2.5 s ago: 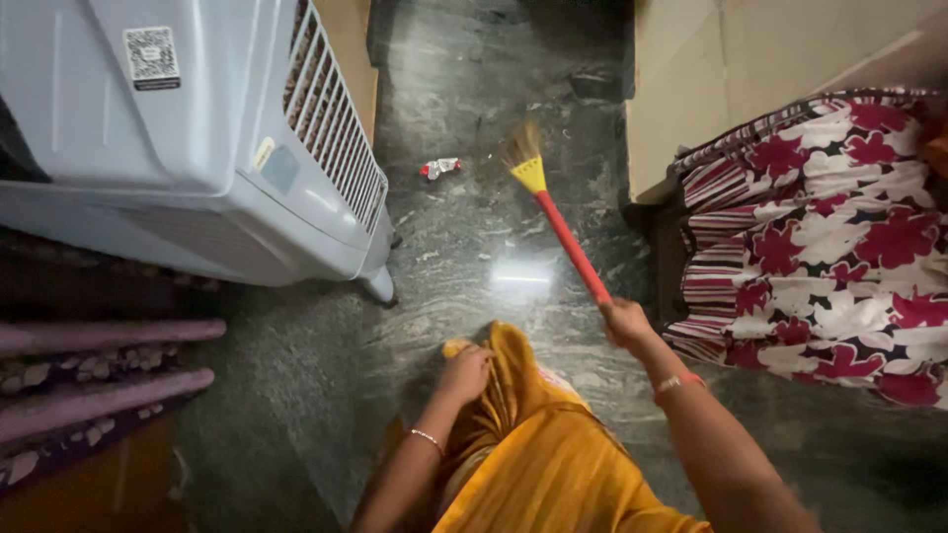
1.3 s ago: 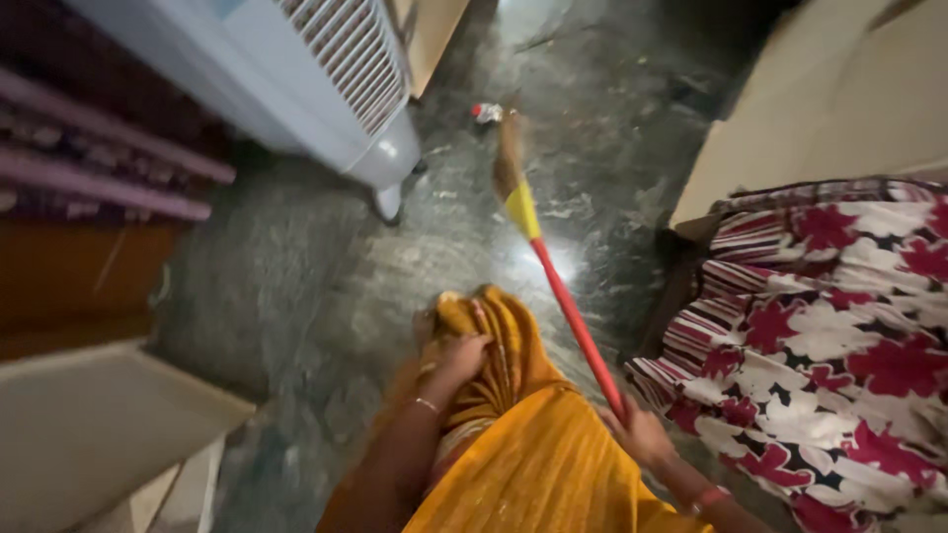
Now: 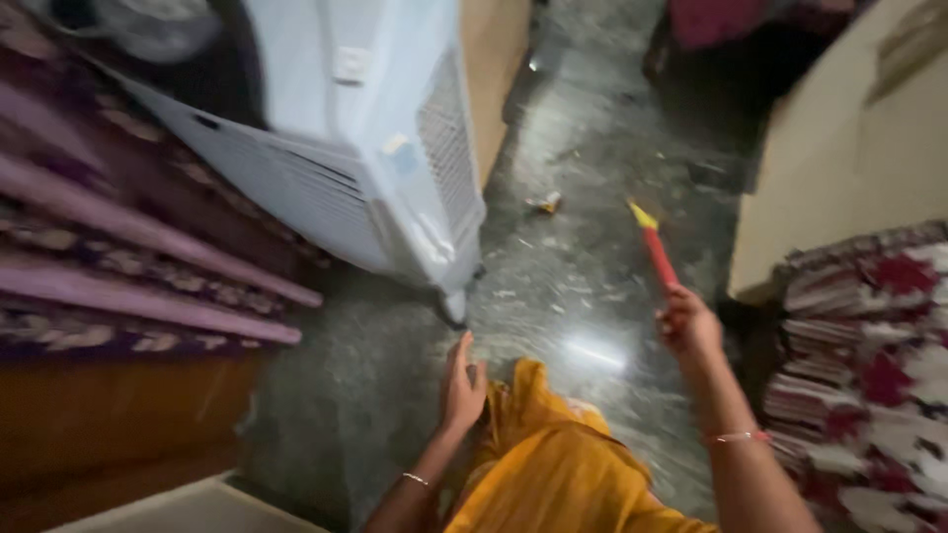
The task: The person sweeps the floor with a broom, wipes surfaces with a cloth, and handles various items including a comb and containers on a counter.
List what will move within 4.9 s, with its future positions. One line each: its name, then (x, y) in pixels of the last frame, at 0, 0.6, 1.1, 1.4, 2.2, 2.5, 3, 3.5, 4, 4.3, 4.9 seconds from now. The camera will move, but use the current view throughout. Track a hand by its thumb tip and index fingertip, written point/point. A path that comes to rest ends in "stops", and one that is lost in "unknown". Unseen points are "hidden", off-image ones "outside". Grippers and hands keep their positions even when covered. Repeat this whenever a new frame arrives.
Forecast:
red-handled broom: (655, 249) (539, 247) (466, 124) (466, 107) (499, 210) (504, 212) (528, 195) (652, 253) (700, 309) (658, 249) (663, 224)
grey air cooler: (326, 141) (326, 141) (283, 20) (290, 20) (336, 100) (334, 118) (385, 115) (340, 220) stops
left hand: (480, 363)/(468, 336) (429, 236)/(369, 215) (409, 193)/(309, 183) (411, 204)/(330, 193) (431, 274)/(333, 251) (451, 279)/(339, 261) (467, 281)/(378, 260) (526, 345)/(504, 346) (682, 260)/(677, 252) (686, 279)/(678, 268) (610, 277)/(602, 273)
right hand: (679, 298)/(673, 286) (558, 155)/(584, 151) outside outside (497, 55)/(492, 43) (512, 48)/(503, 40) (556, 60)/(539, 52) (697, 234)/(695, 240) (766, 310)/(747, 312) (739, 331)/(732, 294) (724, 287)/(729, 281)

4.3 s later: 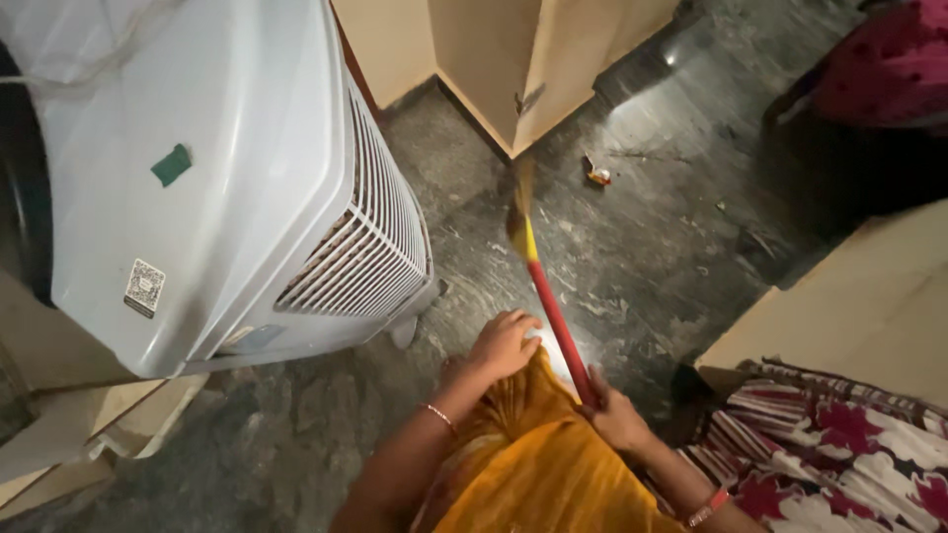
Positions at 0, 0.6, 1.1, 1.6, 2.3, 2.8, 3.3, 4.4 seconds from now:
red-handled broom: (545, 296) (569, 268) (507, 248) (482, 193) (457, 152) (500, 111) (546, 202) (626, 290)
left hand: (539, 342)/(538, 328) (479, 314)/(476, 306) (490, 254)/(486, 251) (507, 197)/(503, 190) (490, 204)/(485, 200) (490, 219)/(484, 213) (501, 238)/(501, 233) (586, 400)/(586, 394)
right hand: (583, 401)/(597, 362) (596, 351)/(608, 345) (577, 276)/(590, 293) (548, 208)/(552, 212) (504, 159)/(497, 158) (537, 146)/(535, 152) (597, 244)/(593, 252) (674, 388)/(676, 383)

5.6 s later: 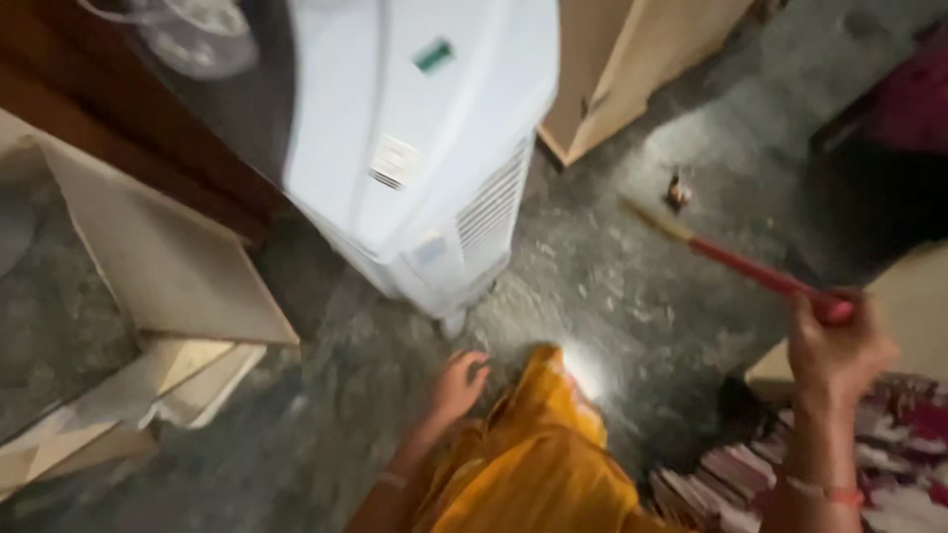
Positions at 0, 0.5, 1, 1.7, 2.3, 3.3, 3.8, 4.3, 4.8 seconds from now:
red-handled broom: (733, 262) (380, 348) (262, 265) (223, 268) (229, 252) (234, 261) (267, 240) (350, 413) (543, 383)
grey air cooler: (407, 141) (407, 141) (423, 90) (456, 113) (463, 101) (450, 96) (403, 93) (350, 187) (350, 187)
left hand: (484, 369)/(481, 359) (294, 223)/(255, 202) (247, 173)/(167, 99) (274, 167)/(219, 113) (271, 158)/(229, 116) (265, 157)/(219, 114) (267, 182)/(230, 140) (374, 418)/(408, 398) (520, 482)/(525, 480)
right hand: (804, 300)/(828, 303) (341, 347)/(358, 343) (278, 228)/(317, 176) (272, 199)/(321, 168) (270, 204)/(314, 162) (271, 211)/(305, 154) (268, 230)/(301, 170) (329, 378)/(336, 381) (498, 517)/(529, 490)

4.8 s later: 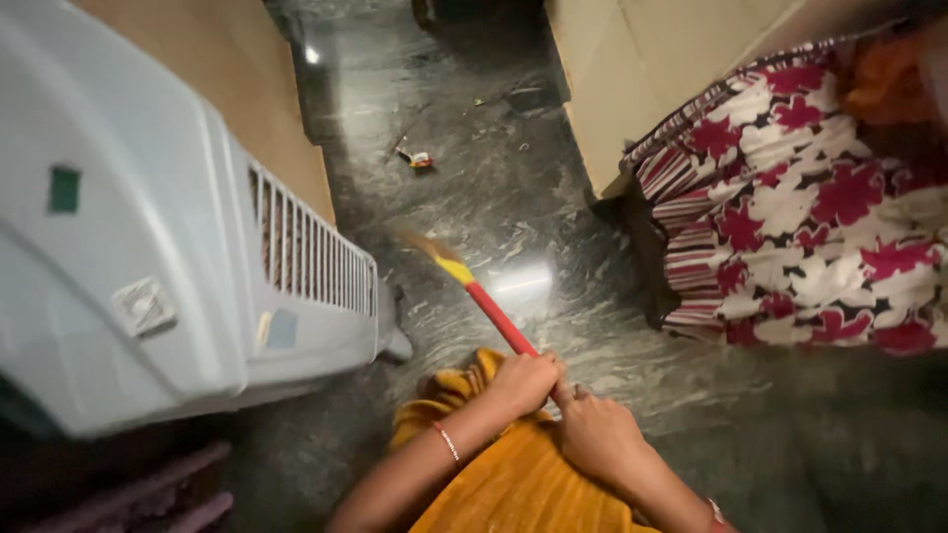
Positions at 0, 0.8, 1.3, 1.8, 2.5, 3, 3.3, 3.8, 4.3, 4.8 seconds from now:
red-handled broom: (492, 311) (600, 203) (590, 97) (549, 92) (495, 123) (544, 216) (454, 138) (571, 180) (462, 150) (518, 133)
left hand: (550, 386)/(552, 381) (536, 214)/(539, 196) (572, 148)/(564, 137) (552, 218)/(543, 204) (502, 214)/(500, 209) (493, 258)/(484, 243) (487, 275)/(476, 255) (494, 269)/(491, 238) (501, 290)/(501, 276) (566, 256)/(559, 247)
right hand: (560, 424)/(559, 385) (618, 250)/(613, 256) (632, 155)/(633, 155) (624, 139)/(621, 135) (550, 171)/(550, 175) (579, 243)/(587, 257) (495, 165)/(499, 171) (615, 222)/(623, 239) (516, 157)/(518, 165) (630, 189)/(638, 186)

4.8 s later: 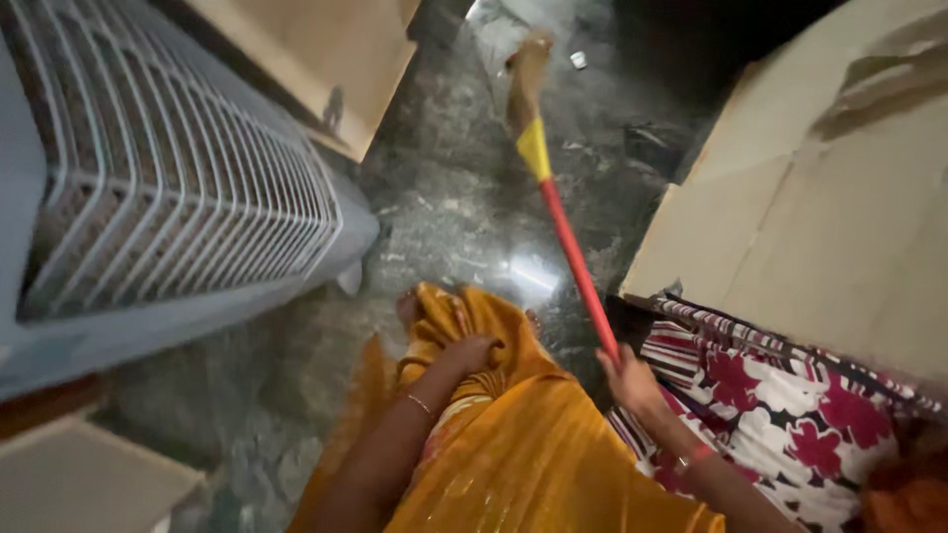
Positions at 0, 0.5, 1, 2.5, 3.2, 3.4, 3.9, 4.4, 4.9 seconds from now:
red-handled broom: (557, 212) (518, 335) (486, 211) (494, 179) (579, 96) (579, 191) (622, 60) (594, 211) (576, 67)
left hand: (500, 360)/(504, 344) (506, 375)/(510, 363) (464, 319)/(459, 295) (504, 239)/(502, 245) (550, 258)/(538, 261) (541, 258)/(533, 263) (525, 231)/(534, 230) (477, 171)/(475, 155) (487, 150)/(484, 145)
right hand: (603, 356)/(616, 355) (637, 365)/(624, 343) (595, 288)/(598, 267) (604, 240)/(608, 243) (655, 198)/(662, 181) (679, 252)/(680, 237) (683, 161)/(693, 160) (577, 278)/(574, 297) (580, 179)/(590, 184)

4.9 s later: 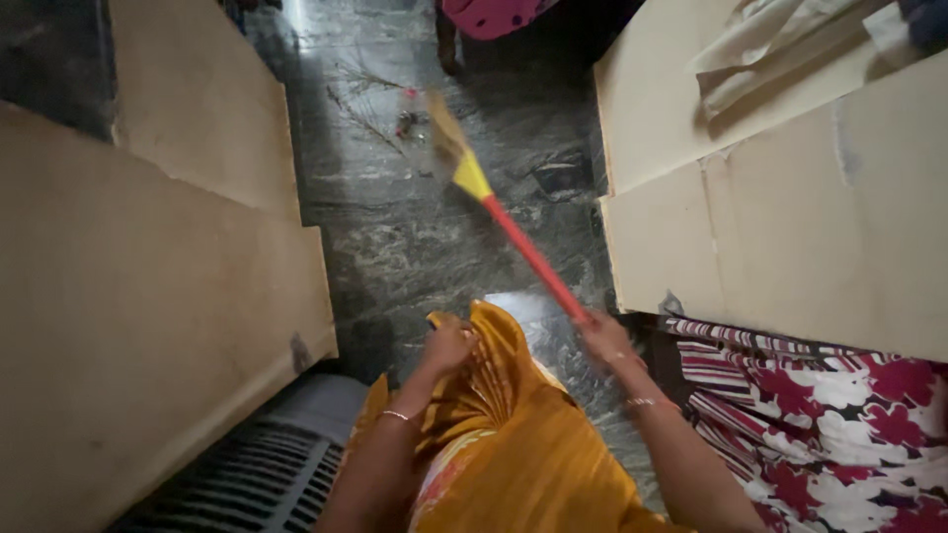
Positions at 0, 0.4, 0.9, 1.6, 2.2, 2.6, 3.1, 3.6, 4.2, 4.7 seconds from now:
red-handled broom: (504, 222) (595, 241) (640, 186) (600, 119) (537, 72) (589, 43) outside (565, 46) (610, 172) (451, 121)
left hand: (477, 337)/(469, 329) (480, 308)/(475, 298) (540, 221)/(531, 214) (538, 196)/(532, 187) (479, 148)/(474, 142) (473, 131)/(468, 129) (540, 92)/(530, 96) (539, 104)/(529, 106) (479, 190)/(476, 189) (454, 242)/(450, 238)
right hand: (573, 319)/(579, 310) (603, 306)/(612, 311) (667, 280)/(676, 279) (663, 212)/(664, 207) (603, 147)/(609, 141) (593, 94)/(602, 107) (645, 59)/(644, 57) (620, 112)/(624, 113) (640, 228)/(650, 230) (514, 177)/(524, 192)

